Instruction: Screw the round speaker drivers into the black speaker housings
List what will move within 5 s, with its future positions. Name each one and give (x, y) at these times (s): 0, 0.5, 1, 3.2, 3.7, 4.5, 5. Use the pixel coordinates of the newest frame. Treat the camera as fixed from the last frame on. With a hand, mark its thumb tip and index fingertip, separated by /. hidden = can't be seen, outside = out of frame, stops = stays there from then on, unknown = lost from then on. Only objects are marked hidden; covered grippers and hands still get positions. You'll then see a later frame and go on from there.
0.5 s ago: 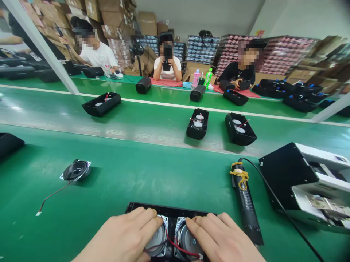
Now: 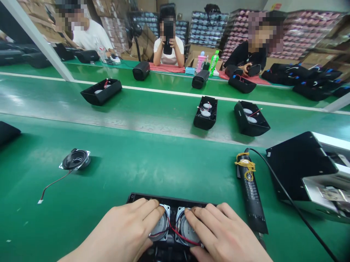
black electric screwdriver with yellow cord: (250, 191) (250, 191) (250, 191) hidden hidden hidden outside
right hand: (191, 232)/(187, 214) (198, 234)/(191, 213) (195, 237)/(193, 216) unknown

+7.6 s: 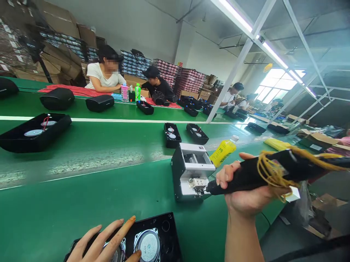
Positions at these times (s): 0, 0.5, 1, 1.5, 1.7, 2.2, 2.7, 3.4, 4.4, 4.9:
black electric screwdriver with yellow cord: (260, 172) (267, 175) (247, 172) (248, 185) (217, 195) (155, 193) (146, 195) (146, 204) (238, 161) (245, 171)
right hand: (291, 184)/(236, 158) (312, 190)/(249, 160) (278, 184)/(227, 161) (308, 205)/(234, 163) (272, 204)/(210, 170) (184, 203)/(142, 179) (168, 201)/(135, 186) (157, 208)/(126, 205) (270, 167)/(226, 153) (293, 179)/(227, 153)

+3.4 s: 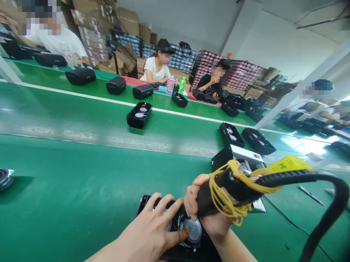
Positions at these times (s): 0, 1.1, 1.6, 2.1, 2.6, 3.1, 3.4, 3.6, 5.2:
black electric screwdriver with yellow cord: (221, 193) (347, 189) outside (242, 178) (230, 177) (225, 177) (223, 176) (221, 178) outside
left hand: (172, 261)/(191, 231) (182, 240)/(190, 222) (155, 226)/(171, 212) (157, 230)/(173, 213) (161, 233)/(175, 216) (160, 231)/(174, 214) stops
right hand: (238, 201)/(197, 186) outside/(317, 172) outside/(333, 174) (280, 186)/(222, 161) (261, 181)/(214, 162) (251, 182)/(207, 162) (245, 182)/(204, 163) (247, 187)/(199, 167) outside/(335, 193)

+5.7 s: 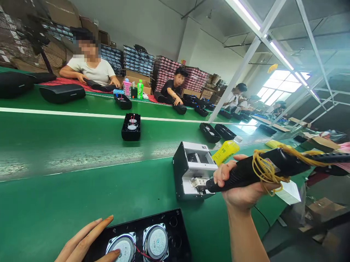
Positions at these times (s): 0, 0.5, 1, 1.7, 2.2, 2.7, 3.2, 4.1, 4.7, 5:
black electric screwdriver with yellow cord: (252, 171) (242, 185) (115, 192) (106, 196) (100, 208) (118, 194) (262, 170) (249, 167) (272, 230) (242, 235)
right hand: (293, 183)/(234, 160) (307, 201)/(237, 158) (138, 195)/(99, 180) (117, 199)/(96, 184) (103, 225)/(79, 216) (139, 198)/(99, 184) (325, 189)/(244, 157) (286, 177)/(230, 154) outside/(261, 193) (288, 258)/(226, 205)

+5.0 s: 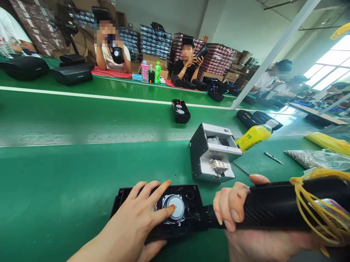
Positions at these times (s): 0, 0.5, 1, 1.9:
black electric screwdriver with yellow cord: (273, 208) (263, 203) (253, 229) (301, 148)
left hand: (163, 236)/(176, 211) (167, 243)/(176, 212) (170, 241)/(176, 210) (151, 223)/(169, 206)
right hand: (341, 237)/(255, 179) (322, 236)/(237, 179) (260, 222)/(220, 209) outside/(284, 134)

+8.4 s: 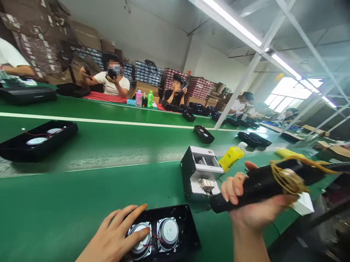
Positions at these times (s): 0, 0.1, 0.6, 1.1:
black electric screwdriver with yellow cord: (262, 185) (259, 201) (209, 220) (199, 215)
left hand: (139, 257)/(147, 232) outside/(148, 232) outside/(150, 236) outside/(149, 238)
right hand: (309, 196)/(247, 165) (305, 211)/(250, 174) (239, 234)/(196, 199) (235, 232)/(184, 195)

